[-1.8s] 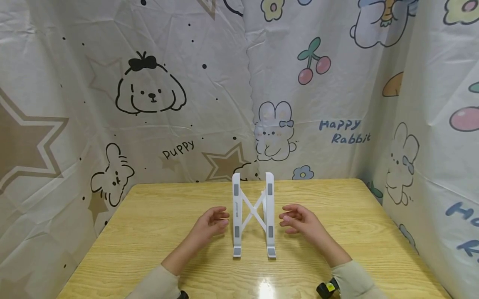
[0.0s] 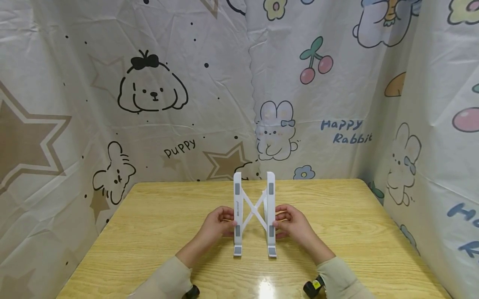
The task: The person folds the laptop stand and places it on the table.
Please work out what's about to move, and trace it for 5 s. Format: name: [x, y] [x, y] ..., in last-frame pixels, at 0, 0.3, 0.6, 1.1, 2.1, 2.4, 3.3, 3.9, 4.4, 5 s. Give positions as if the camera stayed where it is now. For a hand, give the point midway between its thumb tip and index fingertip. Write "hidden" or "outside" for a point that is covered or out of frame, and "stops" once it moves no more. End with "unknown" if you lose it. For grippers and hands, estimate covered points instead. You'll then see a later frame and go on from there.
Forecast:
left hand: [236, 215] [236, 215] [236, 215] [239, 214] [242, 214] [244, 213] [246, 214] [245, 216] [245, 230] [247, 238]
right hand: [272, 215] [272, 215] [272, 214] [269, 214] [264, 214] [263, 214] [257, 214] [257, 214] [266, 190] [253, 174]

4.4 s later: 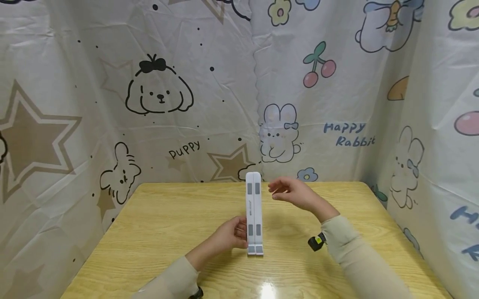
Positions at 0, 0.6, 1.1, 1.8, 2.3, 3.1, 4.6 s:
white foldable laptop stand: [254, 213] [254, 212] [255, 212] [260, 213] [261, 214] [266, 214] [267, 208]
left hand: [248, 231] [250, 239] [252, 240] [251, 237] [254, 239] [248, 235] [245, 215]
right hand: [269, 191] [257, 176] [257, 177] [266, 179] [264, 178] [276, 183] [280, 182]

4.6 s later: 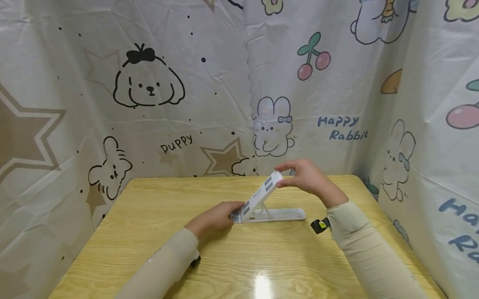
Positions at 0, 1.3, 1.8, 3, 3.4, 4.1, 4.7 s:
white foldable laptop stand: [260, 203] [263, 201] [263, 202] [260, 208] [260, 208] [260, 213] [259, 216]
left hand: [239, 210] [254, 200] [254, 201] [249, 198] stops
right hand: [274, 177] [293, 196] [298, 206] [294, 225] [291, 218] [281, 230] [276, 233]

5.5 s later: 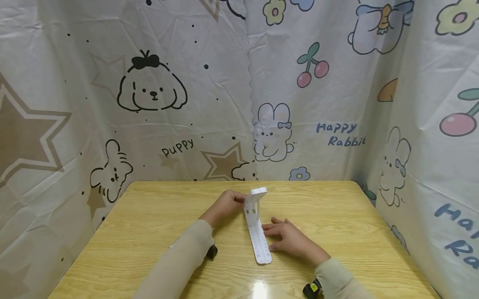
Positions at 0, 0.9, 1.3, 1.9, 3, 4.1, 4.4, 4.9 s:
left hand: [248, 200] [245, 199] [242, 198] [245, 212] [246, 212] [245, 209] stops
right hand: [264, 238] [261, 230] [265, 214] [259, 211] [255, 210] [254, 208] stops

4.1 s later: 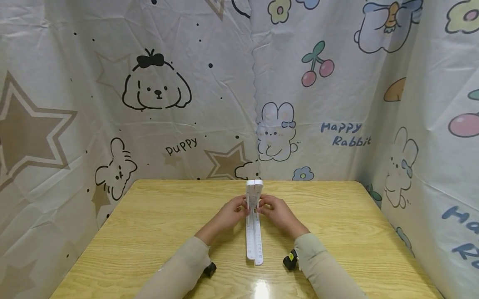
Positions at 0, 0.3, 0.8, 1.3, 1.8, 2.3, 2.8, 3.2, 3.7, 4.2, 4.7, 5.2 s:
left hand: [248, 209] [247, 208] [248, 207] [249, 204] [248, 203] [248, 200] [247, 199] [246, 195] [248, 192] [249, 194] [247, 199] [249, 204]
right hand: [257, 207] [257, 207] [257, 205] [257, 204] [256, 203] [256, 203] [257, 201] [258, 199] [256, 192] [255, 195] [255, 199] [254, 205]

